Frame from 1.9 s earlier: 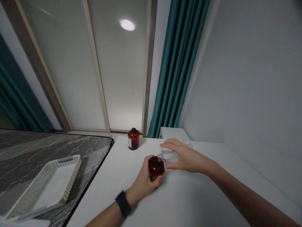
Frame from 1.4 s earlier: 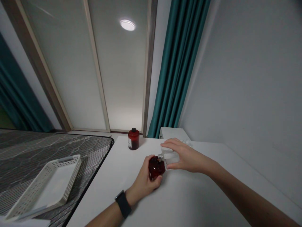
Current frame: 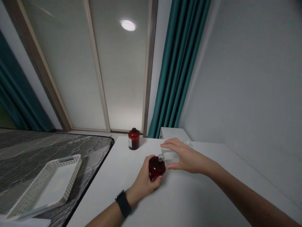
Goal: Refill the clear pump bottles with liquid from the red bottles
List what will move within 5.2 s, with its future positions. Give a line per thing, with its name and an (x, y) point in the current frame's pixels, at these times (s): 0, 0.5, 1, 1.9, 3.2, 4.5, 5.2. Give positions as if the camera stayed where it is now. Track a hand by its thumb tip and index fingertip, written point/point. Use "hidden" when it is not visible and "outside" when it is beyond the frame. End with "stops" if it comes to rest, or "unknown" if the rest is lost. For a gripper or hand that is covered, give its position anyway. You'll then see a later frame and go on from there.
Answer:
dark red round bottle: (157, 168) (157, 168) (157, 168) (157, 168) (158, 169) (160, 163) (160, 163)
clear square bottle: (170, 156) (170, 156) (170, 156) (170, 156) (173, 152) (172, 143) (163, 136)
left hand: (161, 177)/(157, 157) (160, 177)/(156, 157) (160, 177)/(156, 156) (160, 177)/(156, 157) (161, 177)/(156, 157) (154, 145)/(156, 138) (160, 136)/(160, 129)
right hand: (166, 169)/(158, 148) (167, 169)/(158, 148) (166, 169)/(157, 148) (166, 169)/(157, 148) (173, 153)/(176, 144) (170, 149)/(175, 135) (165, 146)/(166, 128)

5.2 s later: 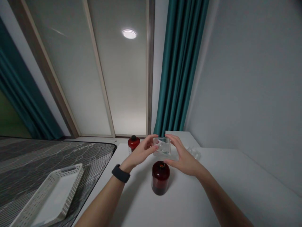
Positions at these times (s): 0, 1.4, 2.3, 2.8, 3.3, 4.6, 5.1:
left hand: (158, 146)/(159, 137) (159, 159)/(160, 139) stops

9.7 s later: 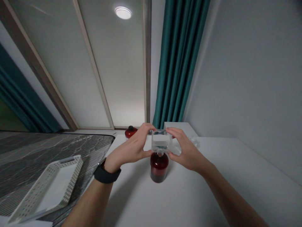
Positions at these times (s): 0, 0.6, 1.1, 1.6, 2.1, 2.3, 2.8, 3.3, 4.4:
left hand: (154, 149)/(158, 134) (154, 149)/(159, 134) (154, 149)/(159, 134) (156, 150)/(161, 127) (156, 147)/(160, 125) (156, 147)/(160, 125) (156, 147)/(161, 127) (155, 148)/(162, 129) (154, 151)/(162, 130)
right hand: (170, 150)/(165, 131) (169, 150)/(165, 132) (169, 150)/(164, 132) (168, 149)/(167, 128) (166, 149)/(168, 127) (166, 148)/(168, 126) (167, 147)/(167, 127) (168, 148)/(166, 128) (168, 151)/(164, 129)

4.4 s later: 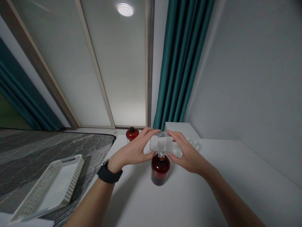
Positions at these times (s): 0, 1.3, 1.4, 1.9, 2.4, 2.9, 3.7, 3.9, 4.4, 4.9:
dark red round bottle: (160, 170) (160, 170) (160, 170) (160, 170) (160, 170) (160, 170) (160, 170) (160, 170) (159, 170) (142, 163)
clear square bottle: (161, 143) (162, 145) (162, 145) (162, 146) (162, 146) (162, 143) (164, 139) (166, 138) (166, 138) (160, 148)
left hand: (155, 153)/(163, 131) (155, 152)/(162, 136) (155, 152)/(162, 136) (153, 150)/(161, 137) (152, 150)/(162, 138) (155, 151)/(163, 133) (151, 137)/(155, 128) (155, 152)/(155, 143) (161, 177)/(157, 153) (146, 167)/(141, 147)
right hand: (168, 153)/(165, 131) (171, 152)/(163, 133) (171, 152)/(163, 134) (170, 151)/(163, 134) (170, 150)/(162, 135) (169, 151)/(166, 129) (170, 142)/(176, 126) (172, 139)/(178, 126) (171, 139)/(178, 128) (164, 146)/(171, 136)

